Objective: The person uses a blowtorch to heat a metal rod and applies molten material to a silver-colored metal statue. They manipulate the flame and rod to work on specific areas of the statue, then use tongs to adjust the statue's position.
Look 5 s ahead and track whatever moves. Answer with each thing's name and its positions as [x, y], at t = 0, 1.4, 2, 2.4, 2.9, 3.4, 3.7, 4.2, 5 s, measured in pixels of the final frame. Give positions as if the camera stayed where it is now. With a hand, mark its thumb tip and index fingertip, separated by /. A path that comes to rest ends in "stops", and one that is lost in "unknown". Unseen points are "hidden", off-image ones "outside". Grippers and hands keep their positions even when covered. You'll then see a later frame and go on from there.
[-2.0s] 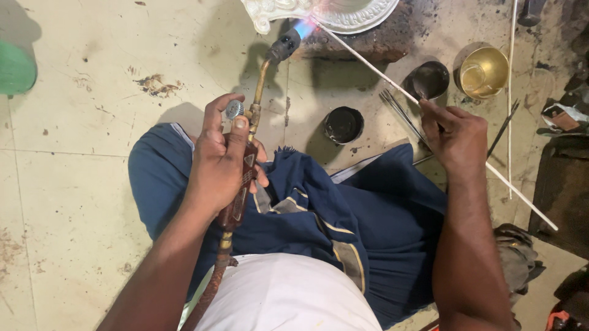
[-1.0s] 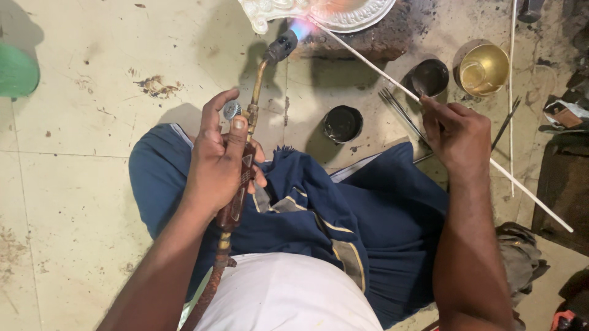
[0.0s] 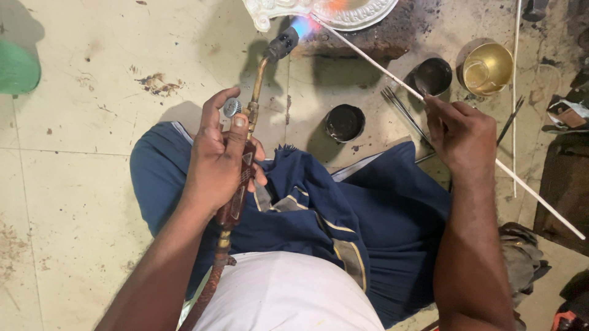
brass blowtorch with brown handle: [250, 131] [250, 133] [255, 132] [250, 132] [248, 130] [229, 128] [216, 131] [226, 132] [245, 135]
long thin metal rod: [447, 119] [449, 119] [451, 120] [455, 120] [454, 120] [457, 119] [460, 119] [464, 119] [456, 115]
left hand: [243, 117]/[238, 93] [241, 115]/[239, 93] [251, 116]/[239, 86] [244, 117]/[234, 88] [241, 113]/[232, 87] [218, 112]/[212, 85] [202, 116]/[194, 87] [215, 117]/[208, 89] [238, 120]/[232, 94]
right hand: [430, 107]/[429, 99] [436, 111]/[438, 102] [438, 112]/[438, 102] [442, 109]/[441, 100] [443, 110]/[441, 102] [444, 111]/[442, 102] [447, 110]/[447, 103] [447, 107]/[447, 99] [444, 105]/[442, 98]

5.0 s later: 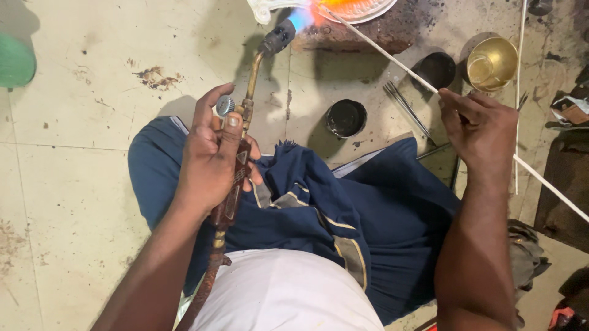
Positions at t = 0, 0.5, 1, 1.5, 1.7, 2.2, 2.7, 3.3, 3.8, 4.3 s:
brass blowtorch with brown handle: [245, 130] [249, 130] [252, 129] [254, 130] [254, 130] [259, 128] [257, 130] stops
long thin metal rod: [459, 110] [461, 110] [471, 99] [471, 99] [470, 98] [490, 109] [467, 102] stops
left hand: [238, 115]/[232, 88] [243, 116]/[238, 90] [245, 113]/[233, 86] [251, 116]/[224, 80] [252, 117]/[225, 80] [260, 118]/[232, 78] [258, 118]/[231, 81] stops
right hand: [448, 101]/[446, 94] [451, 105]/[450, 94] [470, 104]/[464, 87] [466, 93]/[460, 87] [468, 93]/[461, 85] [472, 95]/[471, 88] [466, 96]/[457, 90] [460, 97]/[453, 93] [458, 100]/[451, 93] [455, 100]/[452, 93]

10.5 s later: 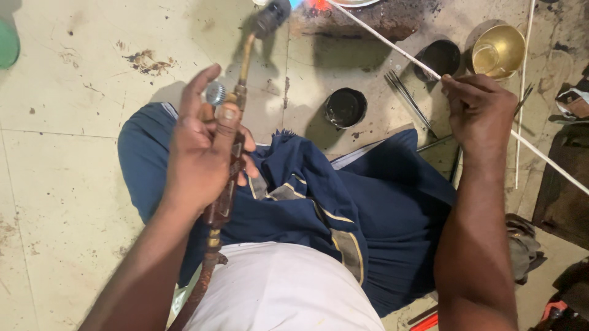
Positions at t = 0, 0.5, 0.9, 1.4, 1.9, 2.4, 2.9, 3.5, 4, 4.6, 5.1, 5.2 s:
brass blowtorch with brown handle: [237, 118] [179, 104] [204, 114] [208, 116] [198, 116] [197, 145] [179, 130] [187, 144] [195, 127] [134, 107] stops
long thin metal rod: [461, 93] [471, 95] [460, 89] [456, 91] [452, 112] [350, 169] [341, 163] stops
metal tongs: hidden hidden hidden hidden hidden [457, 141] [457, 141] [443, 135] [501, 97] [326, 20] [325, 22] [330, 25]
silver statue: [352, 2] [352, 2] [352, 2] [352, 2] [352, 2] [352, 2] [352, 2] [352, 2] [352, 2] outside outside outside
left hand: [236, 108]/[217, 68] [163, 90]/[141, 46] [195, 100]/[174, 60] [198, 103]/[178, 64] [188, 103]/[168, 62] [182, 126]/[187, 97] [175, 131]/[169, 94] [172, 138]/[173, 110] [178, 112]/[189, 88] [105, 90]/[114, 68] stops
right hand: [453, 86]/[445, 81] [470, 92]/[462, 77] [459, 87]/[450, 82] [457, 89]/[448, 85] [455, 116]/[455, 108] [346, 177]/[347, 154] [395, 145]/[397, 141] [437, 150]/[453, 150] [471, 121]/[490, 103] [346, 62]/[334, 20] [340, 60]/[332, 16] [344, 58]/[345, 28]

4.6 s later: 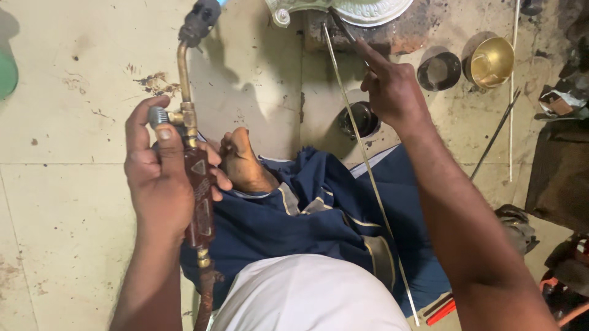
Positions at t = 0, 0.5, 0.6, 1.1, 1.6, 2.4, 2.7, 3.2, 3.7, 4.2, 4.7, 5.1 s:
brass blowtorch with brown handle: [191, 138] [192, 137] [190, 138] [193, 137] [180, 150] [267, 152] [285, 152] [281, 155] [288, 163] [279, 168] [268, 159] [234, 162]
long thin metal rod: [371, 171] [371, 171] [371, 171] [371, 171] [371, 171] [371, 171] [371, 171] [385, 182] [507, 189] [492, 188] [531, 150] [477, 93]
metal tongs: [353, 40] [351, 41] [353, 42] [355, 44] [353, 47] [418, 112] [415, 126] [411, 118] stops
silver statue: [337, 6] [338, 9] [336, 9] [352, 19] [341, 17] [413, 36] stops
left hand: [169, 125]/[167, 100] [170, 123]/[169, 99] [167, 125]/[166, 100] [173, 122]/[169, 98] [155, 133]/[152, 107] [262, 136]/[253, 109] [297, 146]/[269, 111] [291, 149]/[260, 113] [296, 155]/[273, 118] [287, 164]/[261, 128] [274, 154]/[249, 120] [237, 155]/[207, 120]
right hand: [369, 76]/[359, 39] [362, 75]/[356, 34] [365, 73]/[364, 44] [366, 70]/[373, 69] [362, 70]/[364, 73] [433, 143]/[438, 142] [430, 154]/[436, 136] [385, 187]/[383, 176] [506, 190]/[507, 184] [488, 192]/[484, 178] [546, 170]/[551, 162] [487, 106]/[488, 98]

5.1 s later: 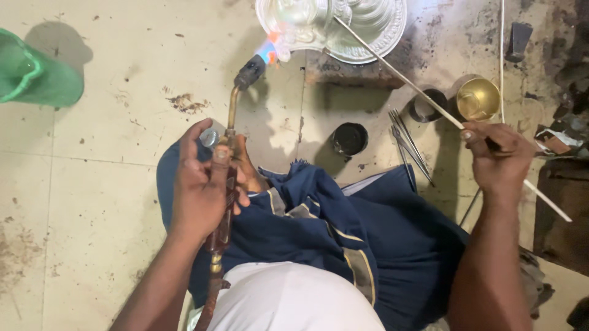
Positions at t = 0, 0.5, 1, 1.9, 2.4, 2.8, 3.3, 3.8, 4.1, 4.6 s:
brass blowtorch with brown handle: [226, 156] [214, 148] [253, 150] [275, 141] stops
long thin metal rod: [455, 121] [451, 128] [457, 133] [443, 128] [443, 125] [444, 125] [448, 128] stops
left hand: [227, 148]/[210, 122] [208, 139]/[191, 117] [253, 143]/[242, 119] [272, 127]/[269, 113] [272, 127]/[267, 117] [276, 129]/[266, 107] [276, 127]/[268, 107] [279, 127]/[263, 105] [272, 127]/[269, 108] [273, 128]/[270, 111]
right hand: [467, 134]/[467, 127] [464, 135]/[465, 132] [460, 134]/[463, 131] [450, 135]/[451, 128] [452, 133]/[452, 128] [452, 133]/[454, 131] stops

